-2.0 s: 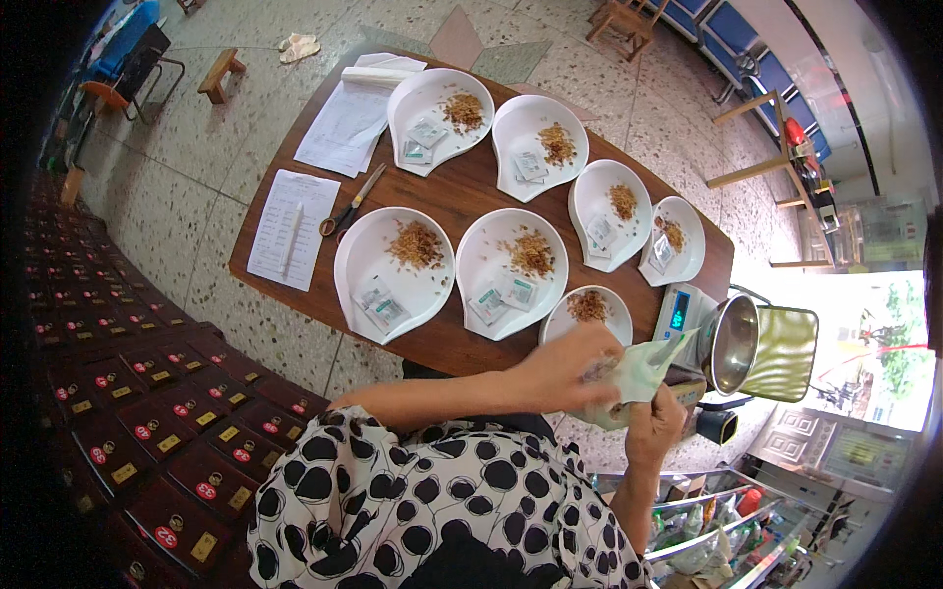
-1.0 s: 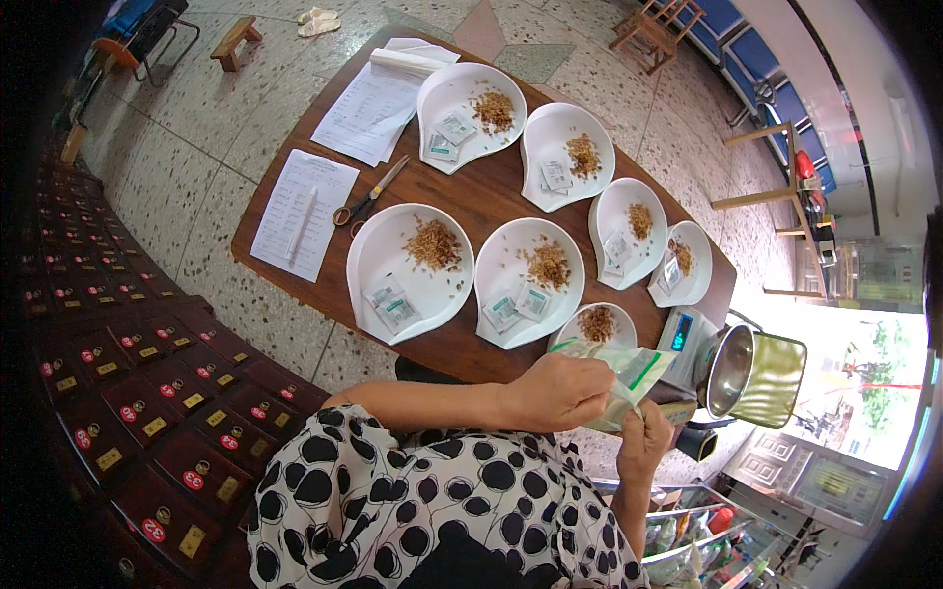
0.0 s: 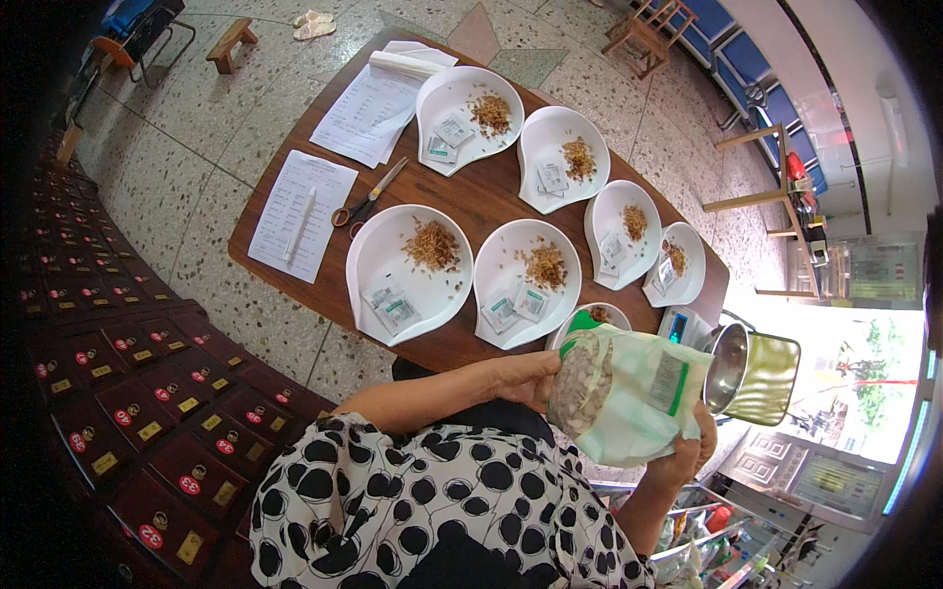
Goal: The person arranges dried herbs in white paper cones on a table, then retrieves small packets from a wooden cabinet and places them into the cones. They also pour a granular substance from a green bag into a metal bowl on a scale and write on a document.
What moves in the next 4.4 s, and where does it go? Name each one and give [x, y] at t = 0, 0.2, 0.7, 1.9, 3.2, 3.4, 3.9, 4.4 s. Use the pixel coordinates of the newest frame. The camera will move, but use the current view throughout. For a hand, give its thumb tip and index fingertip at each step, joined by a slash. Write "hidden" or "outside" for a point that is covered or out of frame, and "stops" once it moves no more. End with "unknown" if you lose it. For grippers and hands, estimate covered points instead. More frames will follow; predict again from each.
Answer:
green and white herb bag: [625, 393] [627, 386] [628, 383] [622, 384] [735, 341] [731, 338] [727, 334] [718, 327]
left hand: [577, 360]/[600, 363] [567, 360]/[610, 350] [585, 363]/[607, 346] [590, 372]/[612, 355] [729, 361]/[733, 326] [730, 358]/[739, 328] [733, 359]/[738, 329] [702, 331]/[697, 304]
right hand: [683, 430]/[674, 406] [697, 415]/[689, 400] [670, 429]/[683, 433] [653, 445]/[647, 423] [748, 361]/[744, 348] [736, 352]/[730, 344] [723, 351]/[717, 345] [747, 346]/[741, 338]

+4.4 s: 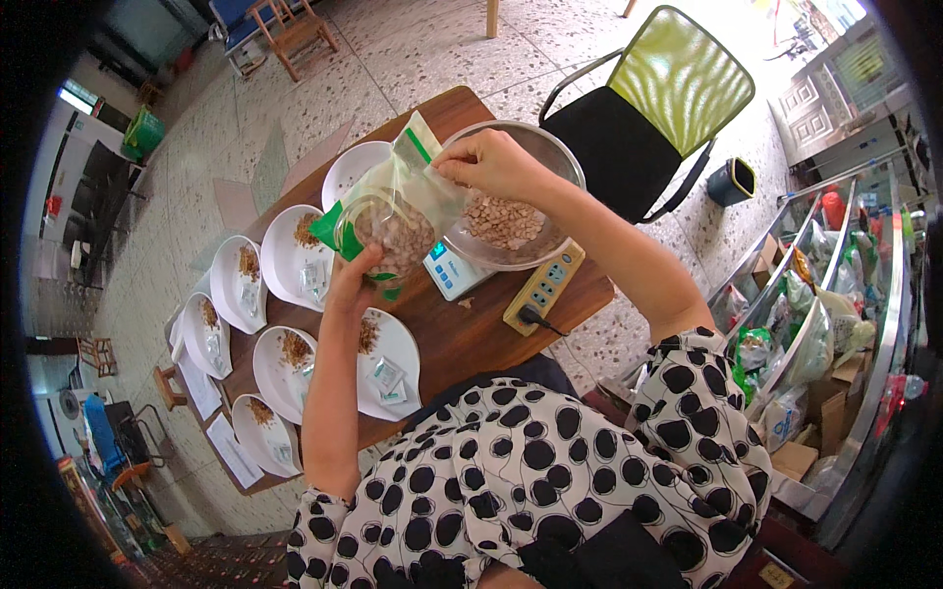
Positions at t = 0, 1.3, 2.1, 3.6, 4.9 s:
green and white herb bag: [392, 214] [400, 201] [400, 200] [345, 313] [294, 553]
left hand: [378, 248]/[374, 218] [383, 236]/[372, 198] [385, 236]/[370, 195] [357, 306]/[383, 273] [291, 544]/[278, 531]
right hand: [444, 169]/[440, 167] [492, 189]/[468, 185] [506, 179]/[477, 172] [351, 363]/[288, 303] [241, 458]/[233, 456]

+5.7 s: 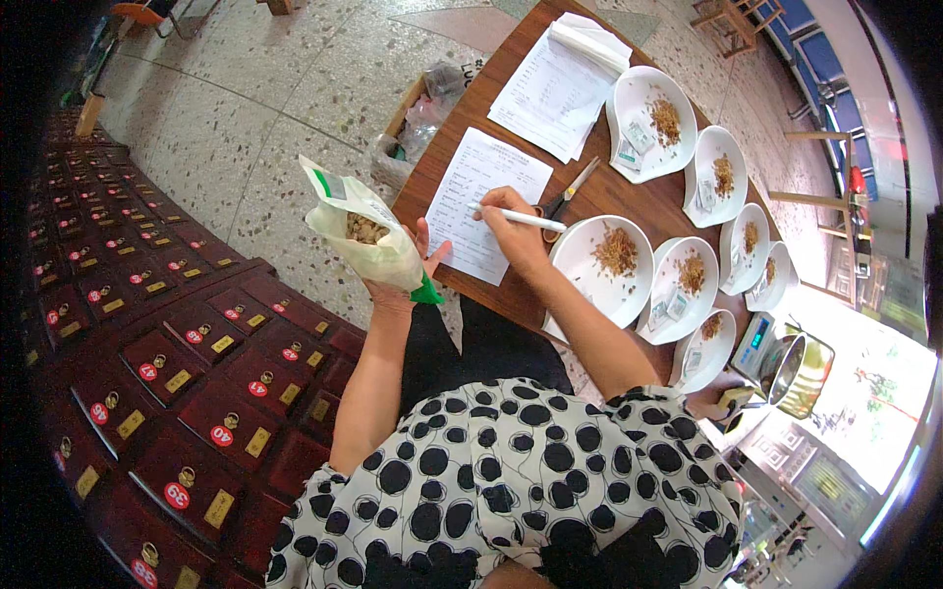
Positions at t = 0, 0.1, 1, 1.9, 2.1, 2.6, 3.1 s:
green and white herb bag: [370, 236] [373, 233] [354, 248] [193, 235] [153, 187] [124, 121] [106, 80]
white pen: [522, 218] [510, 226] [500, 233] hidden hidden hidden hidden
left hand: [355, 244]/[388, 219] [355, 242]/[388, 218] [349, 252]/[375, 234] [194, 237]/[215, 219] [158, 192]/[174, 182] [125, 122]/[132, 122] [107, 77]/[110, 81]
right hand: [486, 210]/[486, 208] [476, 215]/[478, 214] [504, 221]/[495, 207] [168, 240]/[160, 196] [140, 198]/[129, 165] [119, 114]/[115, 105] [107, 69]/[105, 68]

